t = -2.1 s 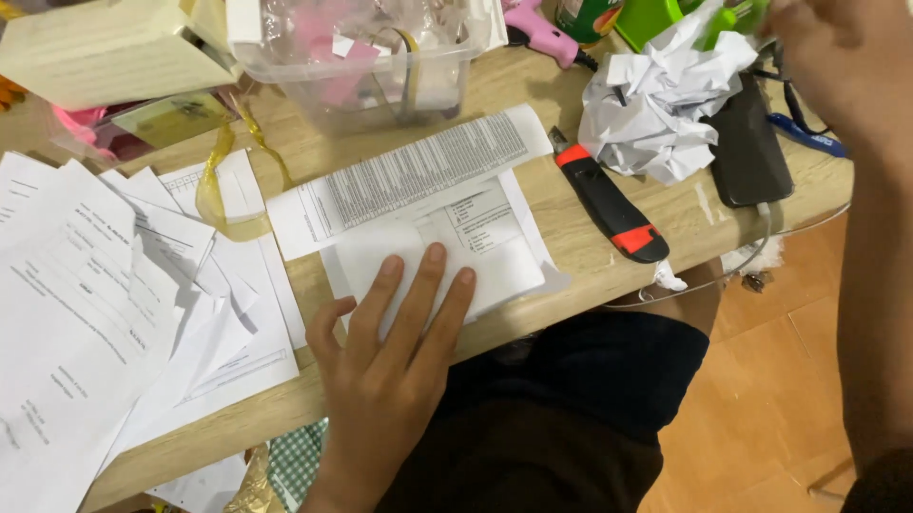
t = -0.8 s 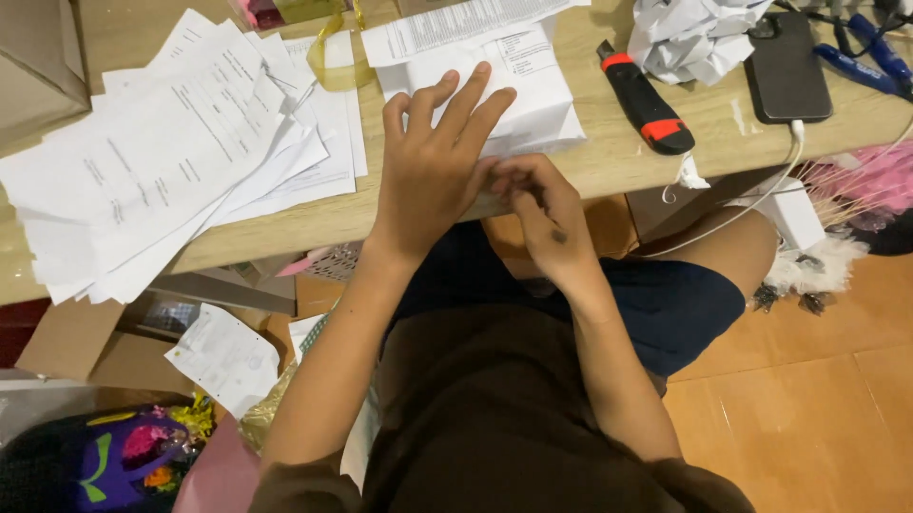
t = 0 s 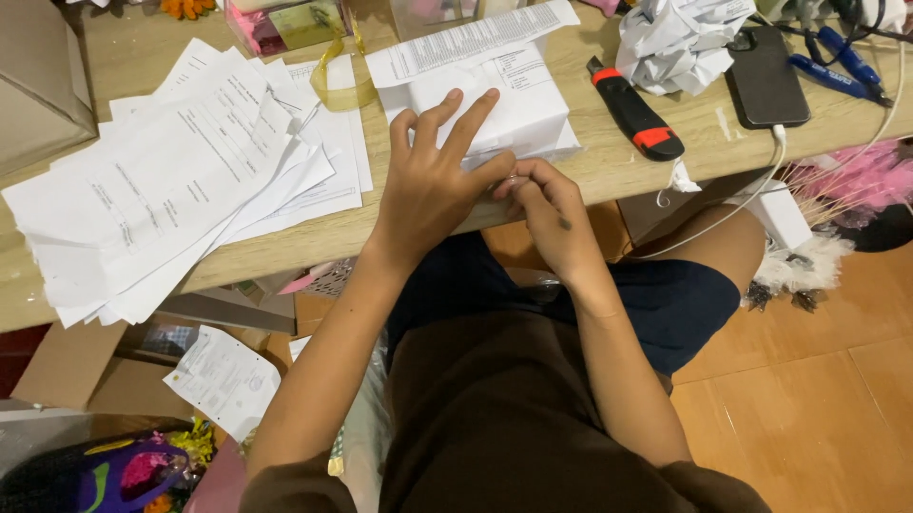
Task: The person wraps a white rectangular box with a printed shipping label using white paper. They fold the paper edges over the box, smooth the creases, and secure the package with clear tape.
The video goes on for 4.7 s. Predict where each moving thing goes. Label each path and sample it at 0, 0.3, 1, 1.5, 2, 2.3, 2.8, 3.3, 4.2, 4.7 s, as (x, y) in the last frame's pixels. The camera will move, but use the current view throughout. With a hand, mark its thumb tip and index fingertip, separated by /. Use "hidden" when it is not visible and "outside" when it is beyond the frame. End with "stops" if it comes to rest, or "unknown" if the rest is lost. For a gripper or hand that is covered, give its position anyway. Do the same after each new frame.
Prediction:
box wrapped in white printed paper: (478, 84) (479, 84) (469, 85) (470, 84) (470, 81) (468, 82) (472, 84) (527, 127) (503, 132) (515, 133)
piece of clear tape: (512, 178) (508, 173) (502, 162) hidden hidden hidden hidden hidden hidden hidden
left hand: (504, 144)/(497, 162) (504, 145)/(491, 162) (493, 136)/(485, 153) (492, 133)/(492, 151) (494, 141)/(492, 149) (496, 154)/(496, 147) (523, 134)/(506, 98) (468, 173)/(483, 145) (465, 214)/(500, 154) (486, 197)/(504, 142)
right hand: (521, 182)/(500, 189) (518, 170)/(496, 180) (537, 179)/(529, 212) (523, 186)/(506, 164) (535, 162)/(504, 158) (533, 162)/(501, 154) (566, 166)/(563, 154) (628, 219)/(629, 216) unknown

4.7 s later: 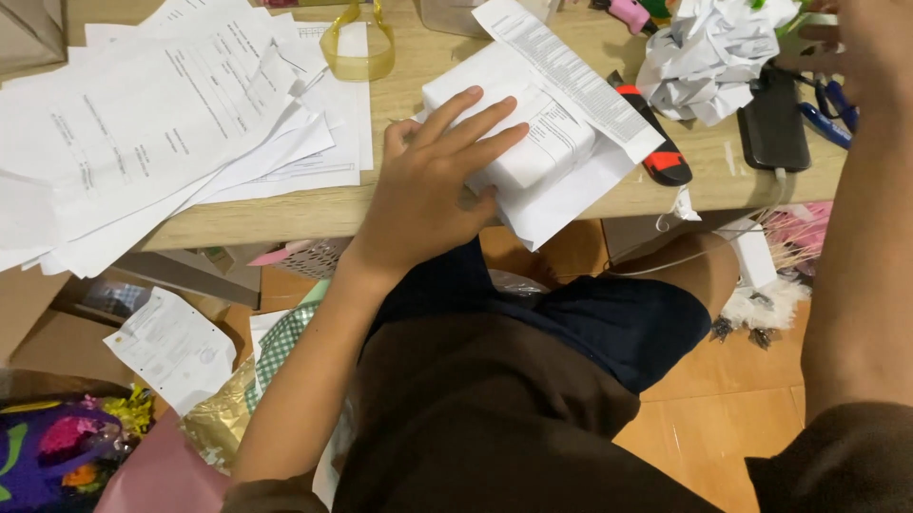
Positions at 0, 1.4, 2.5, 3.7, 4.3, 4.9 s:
box wrapped in white printed paper: (538, 123) (521, 100) (529, 101) (524, 94) (522, 89) (525, 86)
left hand: (493, 186)/(523, 131) (524, 241)/(530, 228) (463, 181)/(504, 179) (443, 180)/(503, 121) (457, 177)/(507, 117) (461, 173)/(509, 114)
right hand: (890, 6)/(881, 7) (522, 266)/(531, 221) (491, 218)/(485, 185) (514, 213)/(498, 168) (536, 202)/(505, 178) (550, 184)/(514, 159)

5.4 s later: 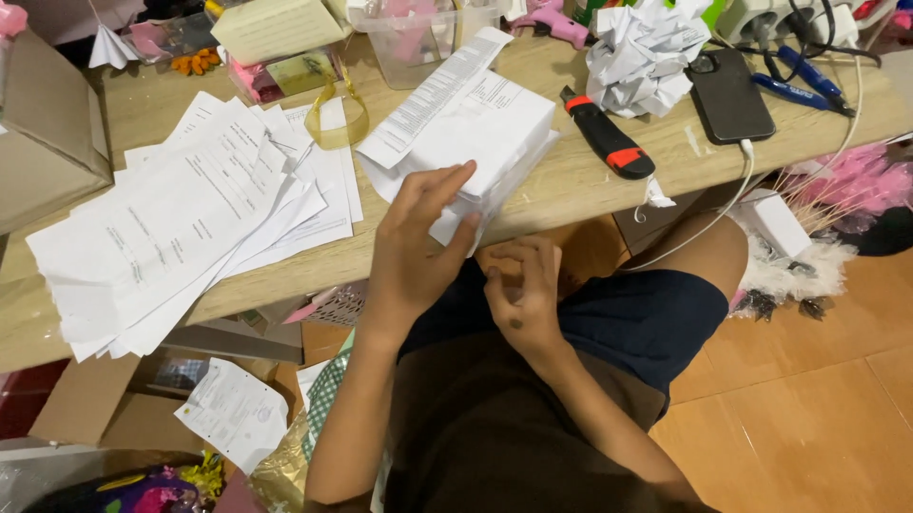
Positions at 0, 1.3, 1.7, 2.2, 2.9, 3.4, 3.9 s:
box wrapped in white printed paper: (468, 133) (454, 131) (449, 131) (447, 138) (439, 141) (432, 147) (434, 149)
left hand: (475, 211)/(472, 162) (457, 221)/(455, 209) (455, 211)/(455, 211) (449, 211)/(451, 214) (451, 206)/(450, 208) (461, 259)/(466, 253) (500, 269)/(479, 235)
right hand: (496, 265)/(494, 260) (493, 268)/(466, 242) (480, 223)/(472, 160) (462, 226)/(471, 174) (456, 204)/(471, 180) (449, 206)/(474, 171) (448, 203)/(476, 172)

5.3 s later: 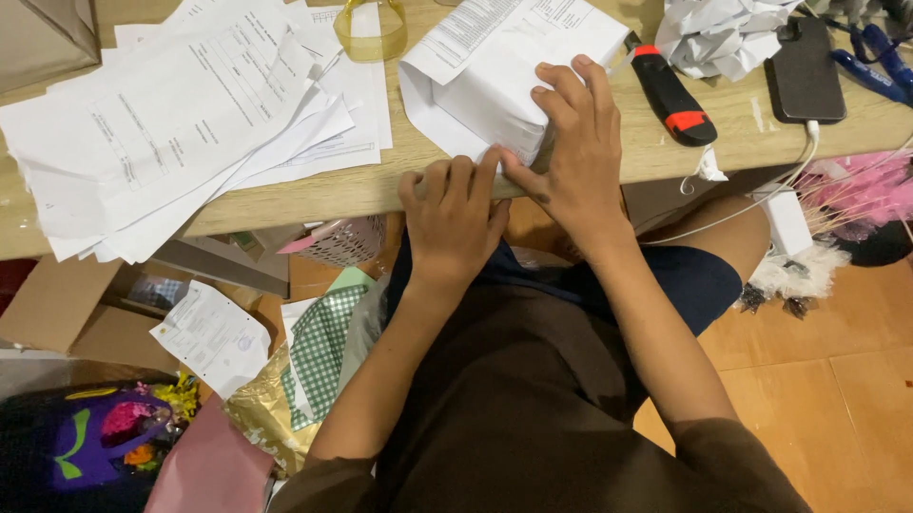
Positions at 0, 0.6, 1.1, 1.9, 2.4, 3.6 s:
left hand: (496, 187)/(491, 154) (504, 186)/(492, 162) (492, 181)/(493, 162) (500, 206)/(500, 167) (496, 191)/(498, 160) (497, 133)/(490, 142)
right hand: (499, 143)/(537, 98) (495, 139)/(539, 98) (509, 161)/(536, 97) (507, 152)/(536, 98) (509, 147)/(543, 101) (493, 170)/(537, 95)

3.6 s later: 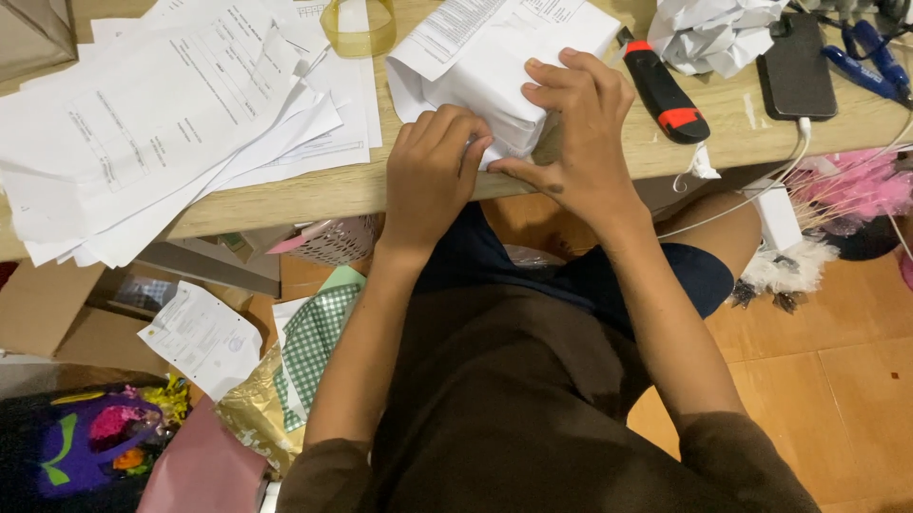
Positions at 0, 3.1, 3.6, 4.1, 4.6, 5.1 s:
box wrapped in white printed paper: (502, 64) (511, 39) (548, 77) (529, 71) (524, 81) (524, 82)
left hand: (488, 132)/(481, 140) (532, 70)/(567, 4) (557, 105)/(580, 8) (549, 116)/(579, 7) (509, 103)/(530, 74) (530, 103)/(540, 49)
right hand: (484, 169)/(528, 93) outside (586, 159)/(573, 161) (558, 131)/(566, 157) (560, 137)/(609, 124) (558, 139)/(590, 114)

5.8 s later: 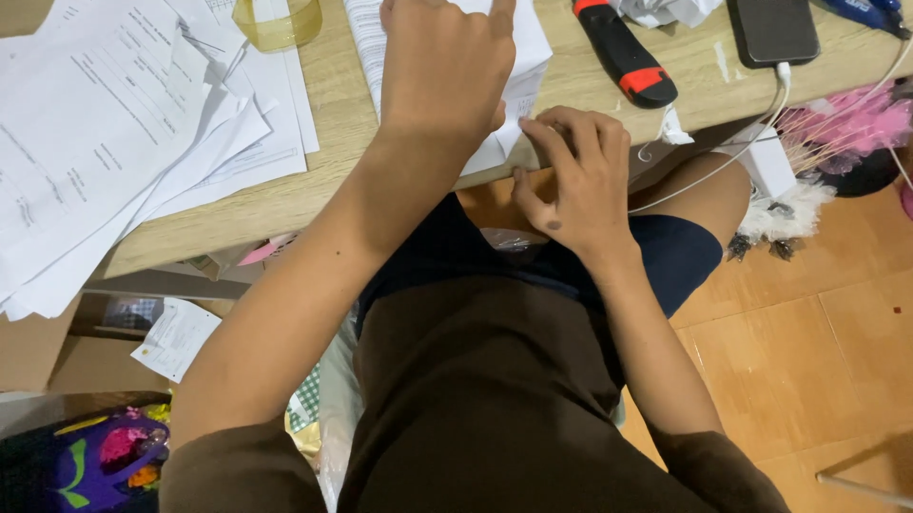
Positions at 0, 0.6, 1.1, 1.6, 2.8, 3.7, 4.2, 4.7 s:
left hand: (456, 76)/(474, 12) (478, 90)/(485, 2) (491, 95)/outside (494, 98)/outside (498, 100)/(481, 2) (502, 104)/outside (498, 121)/outside (471, 115)/outside
right hand: (518, 166)/(521, 120) (510, 162)/(511, 125) (483, 187)/(477, 170) (502, 152)/(502, 141) (514, 142)/(506, 137) (502, 129)/(501, 130) (505, 116)/(504, 115) (529, 118)/(556, 74)

